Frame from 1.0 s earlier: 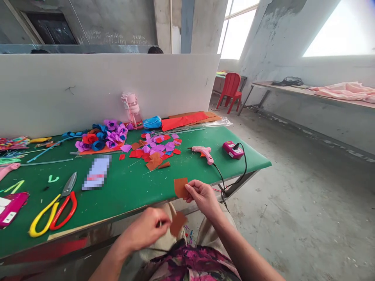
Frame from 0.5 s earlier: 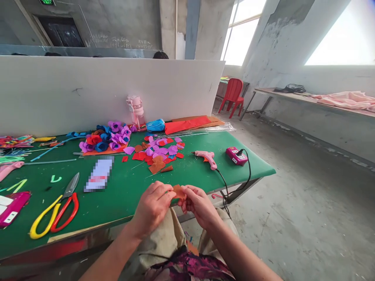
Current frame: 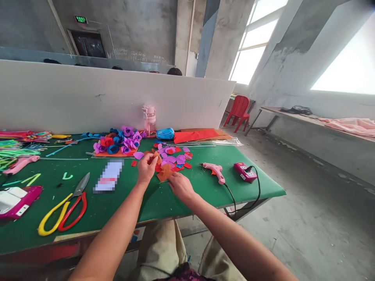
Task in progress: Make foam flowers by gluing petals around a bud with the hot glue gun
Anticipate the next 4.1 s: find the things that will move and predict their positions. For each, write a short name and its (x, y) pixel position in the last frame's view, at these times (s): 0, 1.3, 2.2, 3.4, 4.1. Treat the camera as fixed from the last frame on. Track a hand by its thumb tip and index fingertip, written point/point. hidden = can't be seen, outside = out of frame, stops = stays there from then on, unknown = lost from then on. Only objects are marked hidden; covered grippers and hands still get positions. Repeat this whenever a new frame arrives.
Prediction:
pink hot glue gun: (215, 170) (215, 170) (215, 170) (199, 182) (192, 184)
brown flower bud on a stem: (156, 155) (175, 167) (167, 155) (169, 162) (171, 164)
brown petal: (163, 176) (178, 185) stops
left hand: (158, 157)/(157, 158) (178, 173)/(175, 179) (172, 165)/(171, 165) (177, 168)/(175, 171) (178, 171)/(175, 172)
right hand: (171, 183)/(168, 183) (179, 182)/(172, 179) (208, 174)/(205, 175) (202, 190)/(204, 193) (197, 192)/(199, 194)

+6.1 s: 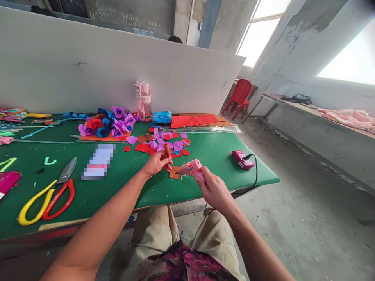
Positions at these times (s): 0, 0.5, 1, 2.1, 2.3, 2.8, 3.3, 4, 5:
pink hot glue gun: (192, 169) (192, 170) (216, 157) stops
brown flower bud on a stem: (166, 149) (166, 149) (163, 146) (161, 142) (161, 142) (162, 142) (160, 135) (165, 135) (166, 138)
brown petal: (175, 173) (175, 173) (175, 173) (173, 176) (173, 176) (171, 175) (174, 134) (173, 134) (172, 132)
left hand: (175, 158)/(170, 159) (175, 158)/(170, 159) (172, 154)/(169, 156) (167, 151)/(164, 154) (167, 151)/(163, 154) (169, 151)/(164, 154) (166, 143)/(162, 146) (169, 143)/(167, 145) (171, 146)/(169, 147)
right hand: (199, 178)/(198, 181) (198, 179)/(198, 182) (214, 162)/(215, 163) (178, 170)/(177, 169) (180, 168)/(177, 169) (174, 172)/(175, 172) (175, 133)/(175, 136) (173, 137)/(173, 140) (173, 135)/(172, 138)

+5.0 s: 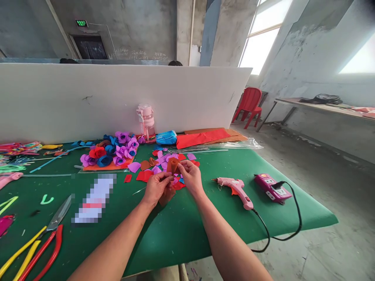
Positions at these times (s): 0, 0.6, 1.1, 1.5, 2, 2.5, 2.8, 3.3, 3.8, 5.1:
brown flower bud on a stem: (170, 166) (170, 165) (170, 166) (170, 165) (169, 165) (169, 165) (168, 164) (170, 164) (167, 165) (162, 167)
brown petal: (173, 165) (174, 164) (174, 165) (173, 165) (172, 165) (172, 164) (172, 163) (172, 163) (170, 164) (163, 167)
left hand: (175, 176)/(174, 177) (174, 176)/(174, 177) (174, 175)/(172, 176) (174, 175)/(172, 176) (173, 175)/(172, 176) (173, 175)/(171, 175) (172, 174)/(170, 174) (174, 174)/(172, 173) (169, 172)/(169, 170) (168, 172)/(167, 168)
right hand: (177, 163)/(177, 166) (178, 163)/(178, 166) (178, 163)/(178, 167) (177, 163)/(177, 167) (175, 165)/(174, 166) (175, 165)/(173, 167) (172, 168)/(171, 166) (170, 172)/(172, 166) (169, 173)/(173, 168) (167, 173)/(170, 171)

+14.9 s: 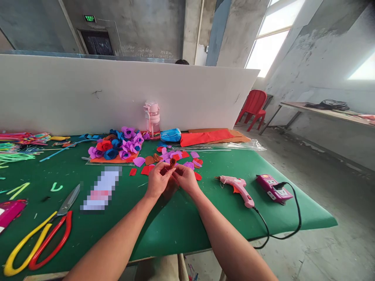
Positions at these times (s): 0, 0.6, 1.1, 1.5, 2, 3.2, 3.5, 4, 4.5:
brown flower bud on a stem: (172, 163) (171, 163) (168, 159) (165, 157) (168, 159) (157, 157) (157, 158) (171, 161) (182, 170)
brown petal: (169, 190) (169, 190) (169, 190) (169, 190) (169, 190) (168, 187) (169, 187) (186, 186) (179, 193)
left hand: (174, 168)/(172, 169) (174, 168)/(172, 169) (172, 166)/(170, 168) (167, 163)/(165, 165) (171, 166)/(167, 168) (161, 166)/(156, 166) (163, 166)/(157, 167) (172, 174)/(168, 175) (180, 182)/(176, 182)
right hand: (171, 171)/(169, 172) (171, 171)/(169, 172) (167, 174)/(168, 175) (177, 163)/(177, 168) (187, 172)/(186, 176) (176, 184)/(178, 186) (176, 188)/(177, 187) (193, 184)/(190, 182) (184, 188)/(182, 179)

